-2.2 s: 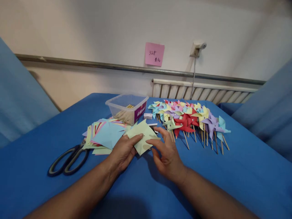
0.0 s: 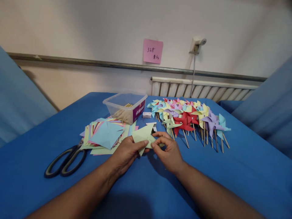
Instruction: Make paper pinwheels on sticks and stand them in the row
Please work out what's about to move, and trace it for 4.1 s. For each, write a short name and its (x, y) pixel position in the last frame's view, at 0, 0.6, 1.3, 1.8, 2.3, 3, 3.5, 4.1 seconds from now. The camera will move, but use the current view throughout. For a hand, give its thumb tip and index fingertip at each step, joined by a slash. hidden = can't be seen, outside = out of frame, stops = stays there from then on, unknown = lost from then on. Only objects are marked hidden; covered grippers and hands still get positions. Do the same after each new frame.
light green paper square: (144, 137) (144, 137) (150, 157) (151, 153) (153, 141) (148, 141) (144, 138) (145, 137)
left hand: (151, 141)/(152, 136) (151, 141)/(151, 136) (151, 158)/(154, 156) (151, 153)/(152, 149) (151, 141)/(150, 142) (149, 141)/(150, 142) (145, 137)/(146, 133) (147, 138)/(149, 139)
right hand: (153, 144)/(153, 148) (153, 144)/(153, 147) (155, 141)/(154, 136) (150, 150)/(152, 143) (156, 139)/(159, 134) (153, 141)/(155, 133) (157, 149)/(150, 137) (152, 145)/(152, 147)

